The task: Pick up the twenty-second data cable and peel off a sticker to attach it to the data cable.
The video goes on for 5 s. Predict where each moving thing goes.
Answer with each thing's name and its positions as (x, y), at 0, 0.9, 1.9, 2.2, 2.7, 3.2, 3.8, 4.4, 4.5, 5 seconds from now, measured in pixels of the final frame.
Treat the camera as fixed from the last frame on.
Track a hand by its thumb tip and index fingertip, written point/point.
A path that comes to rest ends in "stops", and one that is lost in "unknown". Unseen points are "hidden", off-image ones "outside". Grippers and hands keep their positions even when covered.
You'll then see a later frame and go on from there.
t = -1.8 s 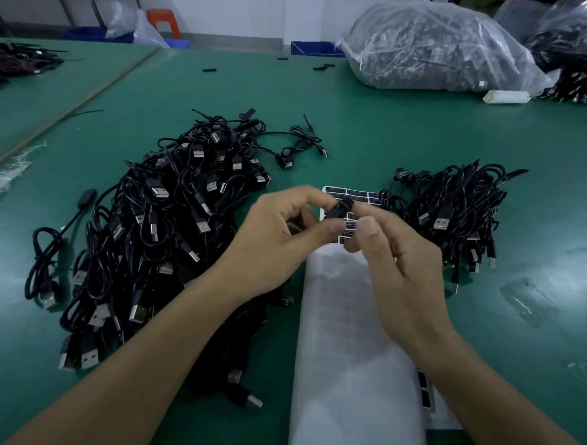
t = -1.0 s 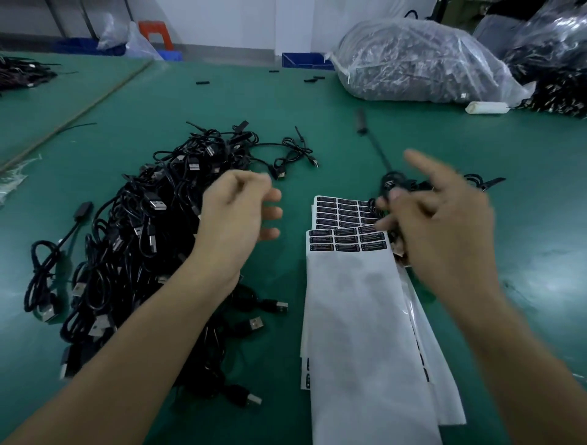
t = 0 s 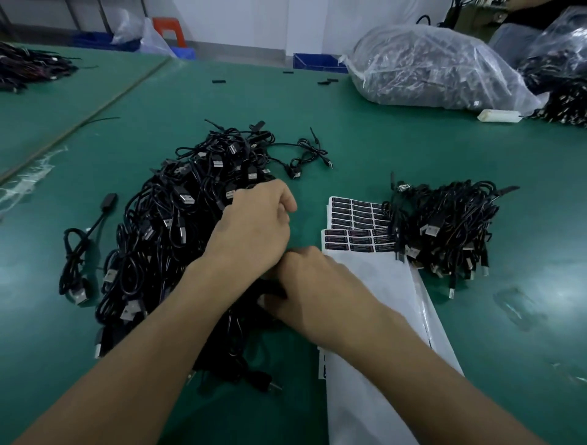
black coiled USB data cable: (268, 292) (369, 224) (367, 193) (456, 148) (433, 200) (360, 206) stops
black coiled USB data cable: hidden hidden hidden hidden (318, 170) (308, 251) (342, 245) (376, 222) (368, 215) (343, 218)
white backing sheet with a few black stickers: (381, 353) (381, 353) (381, 353) (381, 353) (381, 353) (381, 353) (381, 353) (381, 353) (381, 353) (359, 348)
left hand: (273, 203)/(296, 208) (251, 186)/(220, 164) (223, 196)/(210, 188) (218, 185)/(210, 167) (297, 169)/(333, 158) (315, 268)/(314, 219) (322, 272)/(340, 251) (367, 221)/(358, 224) (365, 222)/(358, 224) (340, 217)/(360, 239)
right hand: (260, 296)/(282, 287) (321, 266)/(316, 267) (380, 215)/(379, 220) (465, 169)/(461, 174) (419, 208)/(438, 198) (389, 233)/(390, 246) (369, 215)/(356, 244) (359, 234)/(342, 224) (358, 229)/(334, 224) (350, 260)/(353, 235)

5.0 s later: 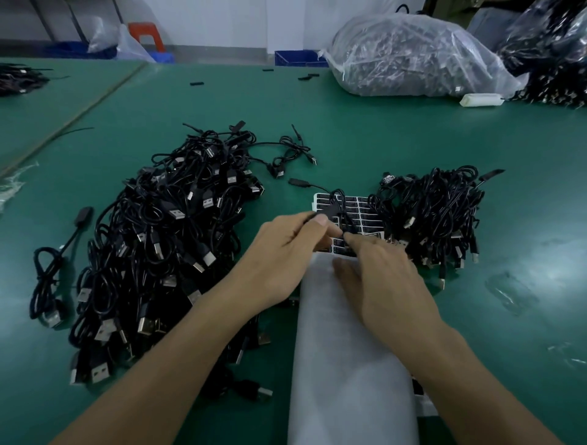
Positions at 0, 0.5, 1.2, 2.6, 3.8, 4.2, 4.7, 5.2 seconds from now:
black coiled USB data cable: (325, 216) (323, 236) (315, 249) (316, 221) (298, 208) (301, 209) (299, 205) (324, 215)
white backing sheet with a few black stickers: (349, 349) (350, 347) (351, 348) (331, 356) stops
small black printed sticker: hidden hidden hidden hidden (325, 248) (331, 239) (332, 235) (377, 175)
left hand: (321, 215)/(344, 236) (327, 236)/(300, 259) (326, 249)/(306, 274) (330, 260)/(305, 249) (321, 241)/(279, 239) (323, 238)/(296, 240) (324, 246)/(283, 236) (311, 215)/(303, 259)
right hand: (337, 258)/(339, 232) (359, 255)/(378, 243) (332, 261)/(344, 241) (336, 256)/(343, 235) (317, 254)/(327, 252) (333, 240)/(330, 249) (334, 235)/(332, 238) (344, 218)/(375, 177)

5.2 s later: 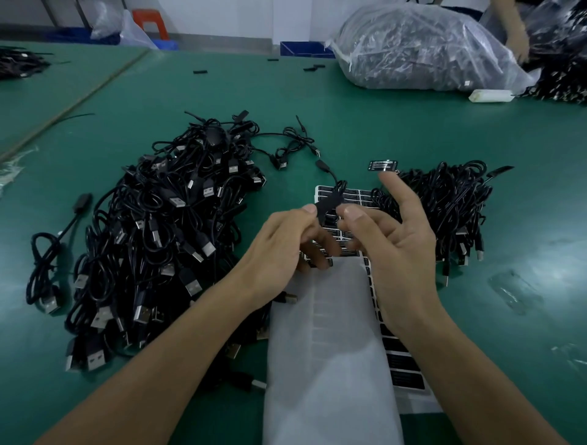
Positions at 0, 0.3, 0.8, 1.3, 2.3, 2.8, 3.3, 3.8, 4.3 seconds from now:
black coiled USB data cable: (327, 206) (337, 215) (340, 220) (336, 217) (336, 224) stops
small black printed sticker: (382, 166) (384, 173) (388, 170) (344, 212) (340, 219) stops
left hand: (313, 206)/(304, 251) (326, 218)/(322, 250) (332, 235)/(331, 236) (324, 228)/(323, 228) (335, 241)/(340, 225) (335, 241)/(340, 225) (336, 242)/(338, 226) (337, 241)/(337, 225) (331, 235)/(335, 232)
right hand: (347, 209)/(380, 169) (346, 214)/(385, 174) (351, 214)/(387, 176) (345, 215)/(338, 221) (341, 219)/(340, 223) (340, 219)/(339, 223) (341, 220)/(342, 223) (340, 221)/(340, 224) (337, 225)/(335, 225)

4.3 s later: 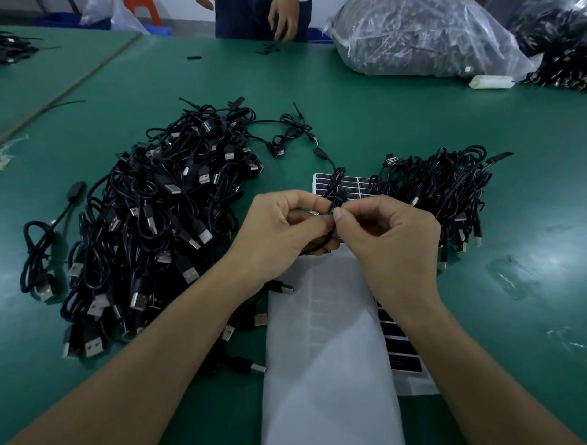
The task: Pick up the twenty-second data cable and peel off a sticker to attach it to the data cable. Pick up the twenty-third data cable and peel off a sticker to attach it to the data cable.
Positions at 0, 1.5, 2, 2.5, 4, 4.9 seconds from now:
black coiled USB data cable: (337, 179) (337, 179) (337, 179) (337, 179) (328, 185) (332, 208)
black coiled USB data cable: (331, 213) (335, 204) (282, 239) (364, 150) (463, 164) (463, 164)
small black printed sticker: (336, 204) (338, 201) (237, 53) (246, 100) hidden hidden
left hand: (329, 221)/(334, 218) (340, 214)/(344, 206) (260, 66)/(295, 100) (179, 73)/(220, 94) (285, 166)/(302, 179) (342, 211)/(331, 219)
right hand: (336, 211)/(333, 211) (351, 193)/(336, 189) (300, 243)/(279, 252) (359, 187)/(365, 139) (383, 180)/(367, 168) (349, 206)/(339, 206)

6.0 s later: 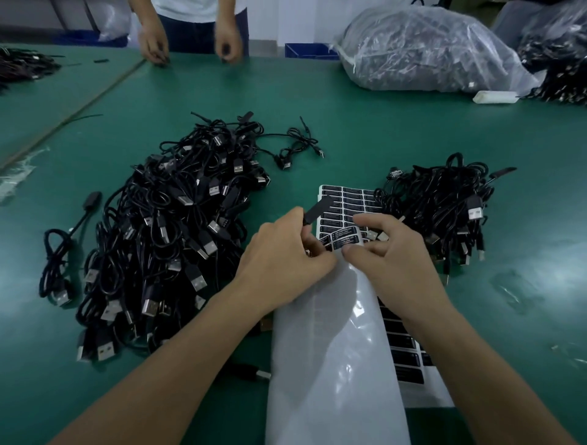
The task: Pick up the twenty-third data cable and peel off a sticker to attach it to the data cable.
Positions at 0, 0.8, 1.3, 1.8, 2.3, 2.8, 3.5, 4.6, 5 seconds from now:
black coiled USB data cable: (316, 212) (319, 214) (319, 215) (320, 214) (312, 208) (316, 211) (294, 195) (323, 194) (346, 218)
small black printed sticker: (328, 240) (333, 242) (332, 242) (332, 241) (331, 238) (333, 240) (326, 247) (352, 214) (352, 209)
left hand: (328, 254)/(302, 243) (336, 262)/(301, 243) (333, 262)/(301, 244) (327, 258)/(301, 244) (319, 250)/(296, 239) (332, 255)/(300, 241) (317, 237)/(283, 226) (311, 198)/(329, 229) (336, 222)/(343, 228)
right hand: (341, 246)/(348, 214) (344, 245)/(348, 215) (346, 244)/(348, 215) (348, 243)/(347, 214) (352, 242)/(353, 214) (347, 244)/(347, 214) (351, 249)/(360, 214) (353, 215)/(362, 237) (351, 218)/(350, 216)

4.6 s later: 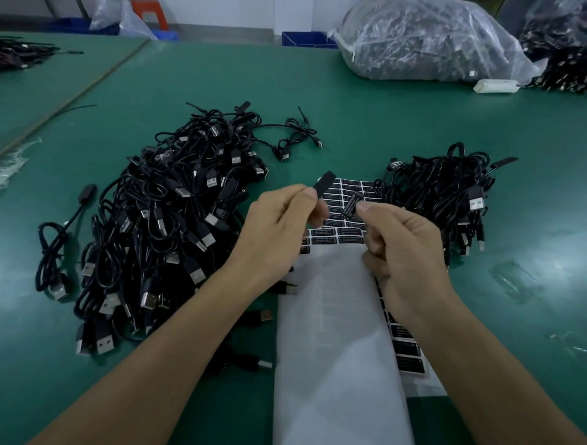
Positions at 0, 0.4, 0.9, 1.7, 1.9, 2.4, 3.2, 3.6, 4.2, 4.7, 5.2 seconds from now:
black coiled USB data cable: (322, 185) (346, 209) (344, 216) (340, 219) stops
left hand: (310, 189)/(328, 221) (336, 214)/(343, 219) (340, 234)/(346, 225) (335, 235)/(345, 223) (336, 236)/(345, 224) (337, 234)/(344, 222) (337, 233)/(343, 222) (336, 233)/(342, 223) stops
right hand: (353, 207)/(363, 229) (351, 209)/(350, 207) (349, 213)/(346, 211) (346, 212)/(345, 212) (346, 213)/(344, 213) (347, 213)/(345, 213) (346, 211)/(344, 210) (346, 212)/(342, 211) (348, 211)/(343, 210) (346, 211)/(342, 214) (346, 215)/(341, 215)

